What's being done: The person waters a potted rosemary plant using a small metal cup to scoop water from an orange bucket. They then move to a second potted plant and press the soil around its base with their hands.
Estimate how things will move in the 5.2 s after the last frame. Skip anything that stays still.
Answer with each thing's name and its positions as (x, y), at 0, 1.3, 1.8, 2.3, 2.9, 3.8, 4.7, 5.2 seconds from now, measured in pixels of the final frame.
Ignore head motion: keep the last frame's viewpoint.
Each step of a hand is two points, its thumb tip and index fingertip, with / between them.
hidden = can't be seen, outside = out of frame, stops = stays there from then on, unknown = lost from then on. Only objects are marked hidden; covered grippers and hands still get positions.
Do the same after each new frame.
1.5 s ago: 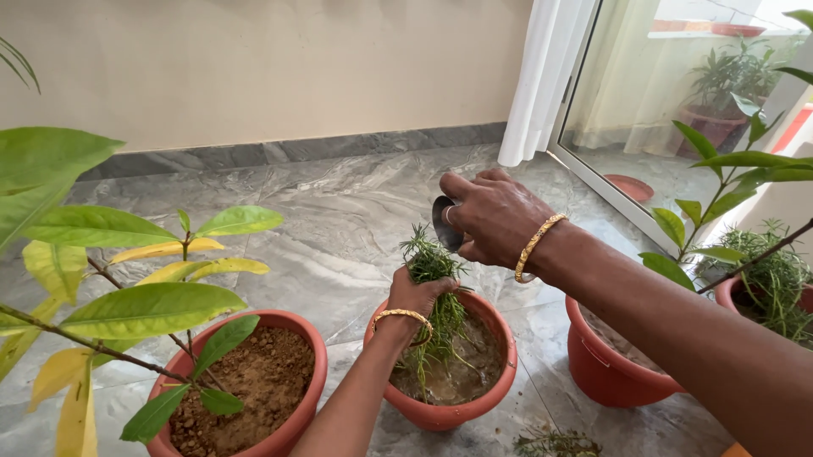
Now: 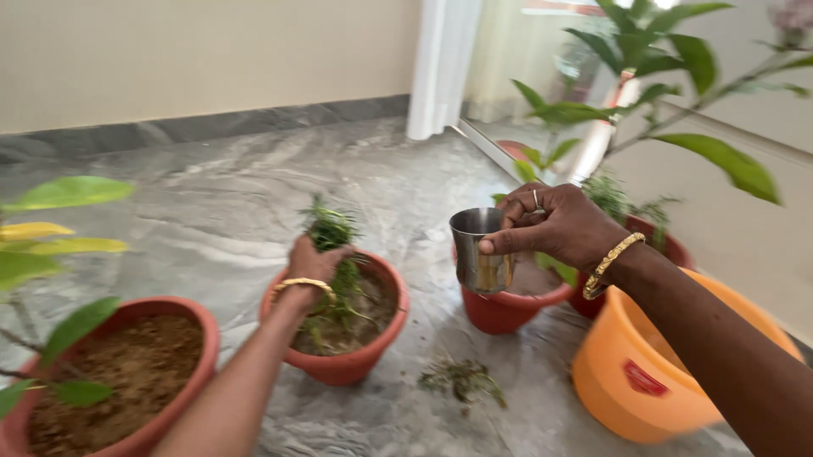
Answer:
small metal cup: (483, 250) (659, 355) (649, 353) (628, 349) (641, 343) (563, 243) (349, 213) (336, 197)
right hand: (489, 246)/(517, 244) (673, 373)/(675, 364) (667, 378)/(666, 361) (642, 367)/(637, 364) (653, 360)/(666, 351) (582, 248)/(604, 241) (349, 235)/(365, 209) (339, 219)/(353, 193)

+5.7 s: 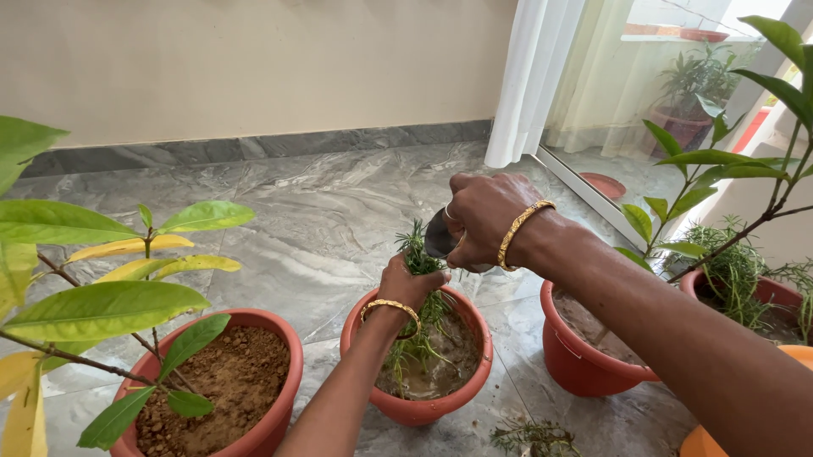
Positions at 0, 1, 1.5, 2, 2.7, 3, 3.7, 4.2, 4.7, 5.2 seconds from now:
small metal cup: (448, 237) (443, 231) (451, 231) (437, 233) (431, 229) (450, 248) (461, 273) (470, 274) (580, 326) outside
left hand: (446, 276)/(435, 266) (446, 287)/(424, 272) (442, 286)/(427, 274) (444, 285)/(429, 275) (440, 283)/(427, 270) (424, 271)/(401, 246) (379, 245)/(366, 241) (366, 237)/(349, 242) (534, 313)/(525, 282) outside/(596, 414)
right hand: (456, 263)/(468, 239) (452, 255)/(464, 235) (465, 259)/(477, 236) (451, 265)/(461, 239) (441, 253)/(452, 229) (445, 263)/(469, 247) (452, 286)/(477, 270) (464, 285)/(488, 269) (573, 332)/(603, 319) outside

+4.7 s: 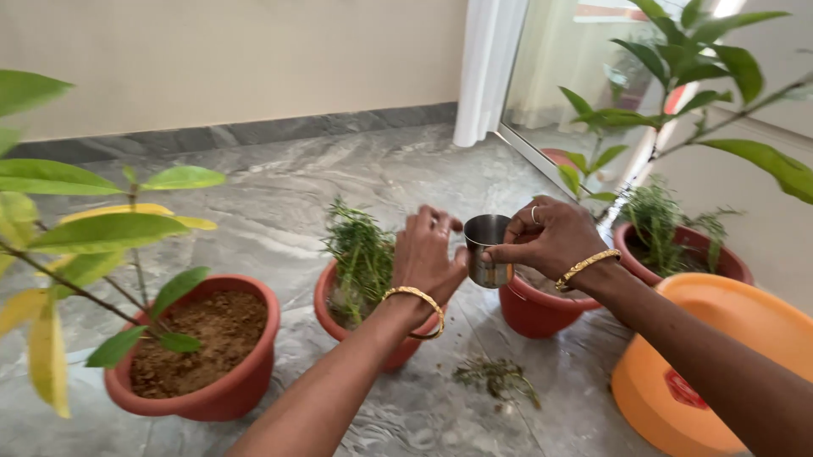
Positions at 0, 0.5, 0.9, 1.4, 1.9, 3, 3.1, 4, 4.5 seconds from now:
small metal cup: (489, 250) (558, 359) (553, 411) (543, 424) (550, 442) hidden hidden hidden hidden
left hand: (461, 248)/(455, 226) (532, 371)/(526, 338) (508, 418)/(510, 378) (502, 425)/(507, 390) (474, 403)/(478, 364) (260, 366)/(253, 348) (248, 352)/(240, 331) (192, 313)/(193, 278) (195, 331)/(196, 288)
right hand: (489, 259)/(514, 249) (560, 374)/(579, 363) (555, 434)/(572, 409) (548, 454)/(558, 439) (516, 405)/(531, 392) (241, 361)/(255, 340) (222, 351)/(231, 330) (223, 343)/(216, 321) (234, 294)/(212, 307)

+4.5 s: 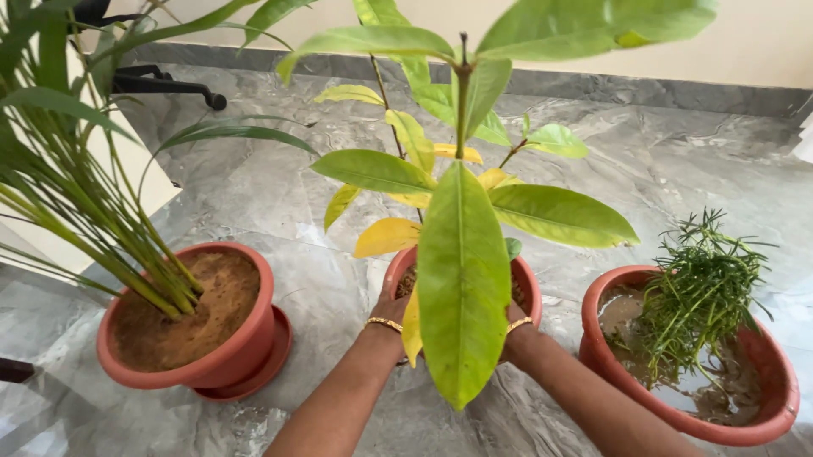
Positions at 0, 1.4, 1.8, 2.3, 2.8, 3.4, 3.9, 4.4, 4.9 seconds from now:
left hand: (438, 307)/(453, 264) (443, 332)/(442, 293) (432, 315)/(433, 285) (437, 312)/(433, 273) (429, 310)/(428, 283) (431, 305)/(436, 271) (435, 319)/(421, 275) (430, 317)/(424, 286) (435, 310)/(442, 280)

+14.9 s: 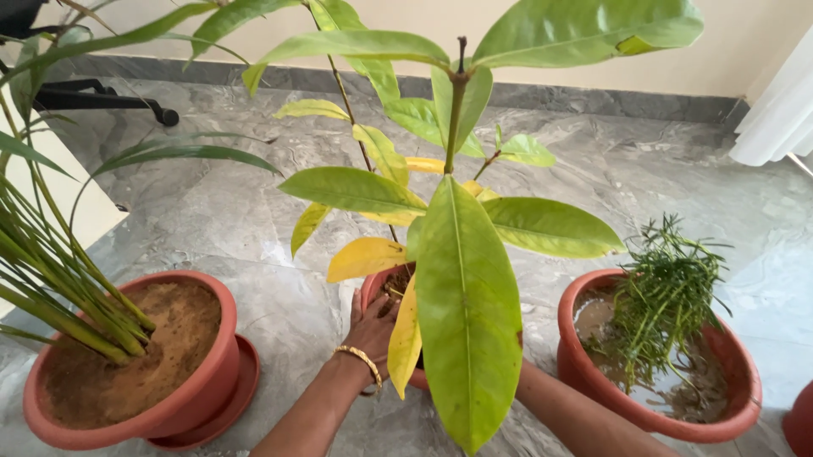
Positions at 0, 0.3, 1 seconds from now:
left hand: (415, 341)/(420, 300) (418, 345)/(420, 302) (414, 325)/(418, 303)

